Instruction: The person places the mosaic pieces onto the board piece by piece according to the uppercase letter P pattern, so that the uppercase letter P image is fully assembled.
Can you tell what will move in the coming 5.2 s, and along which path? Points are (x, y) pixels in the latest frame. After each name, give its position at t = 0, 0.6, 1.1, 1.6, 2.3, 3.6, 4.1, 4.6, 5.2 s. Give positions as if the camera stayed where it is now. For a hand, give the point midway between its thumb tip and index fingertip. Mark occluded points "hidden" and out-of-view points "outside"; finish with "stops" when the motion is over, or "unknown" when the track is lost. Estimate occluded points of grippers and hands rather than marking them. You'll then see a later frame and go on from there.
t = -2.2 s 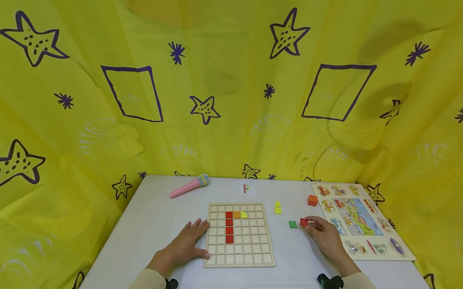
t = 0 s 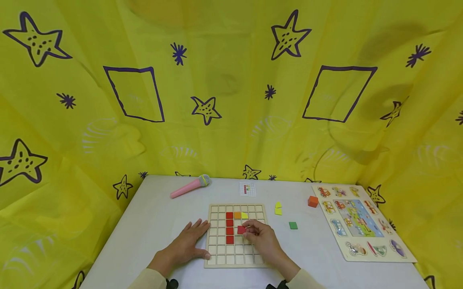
red square mosaic tile: (242, 230) (232, 244) (231, 248) stops
right hand: (245, 231) (235, 248) (234, 251) (233, 251) (235, 247) (297, 221) (297, 226) (298, 226) (298, 220)

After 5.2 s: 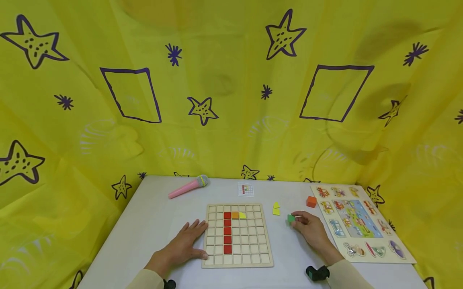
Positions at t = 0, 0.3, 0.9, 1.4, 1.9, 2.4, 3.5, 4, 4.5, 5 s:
green square mosaic tile: (291, 219) (283, 215) (259, 215) (242, 222) (236, 228) stops
right hand: (296, 221) (289, 217) (265, 217) (246, 225) (241, 229) (240, 232) (240, 231) (243, 226) (254, 219) (271, 208)

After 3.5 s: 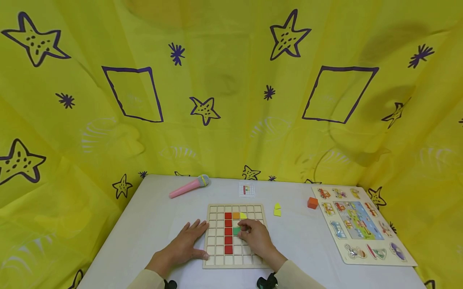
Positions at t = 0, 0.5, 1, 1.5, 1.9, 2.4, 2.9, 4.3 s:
right hand: (241, 231) (244, 227) (255, 219) (272, 209) (280, 206) (277, 207) (278, 212) (276, 214)

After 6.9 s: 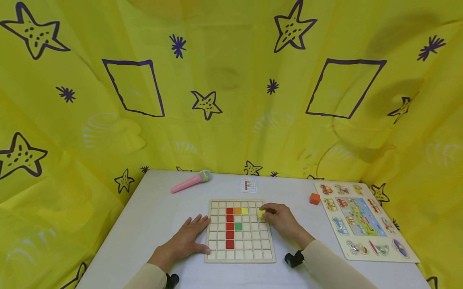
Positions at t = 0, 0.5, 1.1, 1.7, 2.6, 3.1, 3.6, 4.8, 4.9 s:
yellow quarter-circle mosaic tile: (261, 214) (248, 223) stops
right hand: (265, 214) (250, 223) (249, 226) (248, 225) (269, 213) (289, 214) (290, 217) (288, 210) (286, 210)

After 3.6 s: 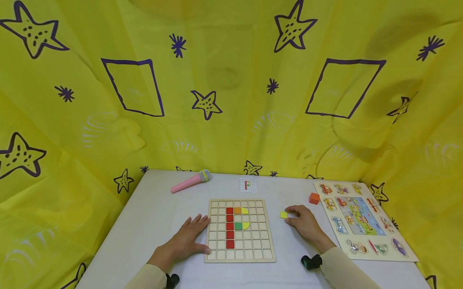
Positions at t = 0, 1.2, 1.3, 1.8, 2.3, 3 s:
yellow square mosaic tile: (284, 214) (282, 208) (279, 208) (264, 205) (251, 206) (246, 216)
right hand: (290, 216) (288, 210) (286, 209) (270, 206) (257, 208) (251, 216)

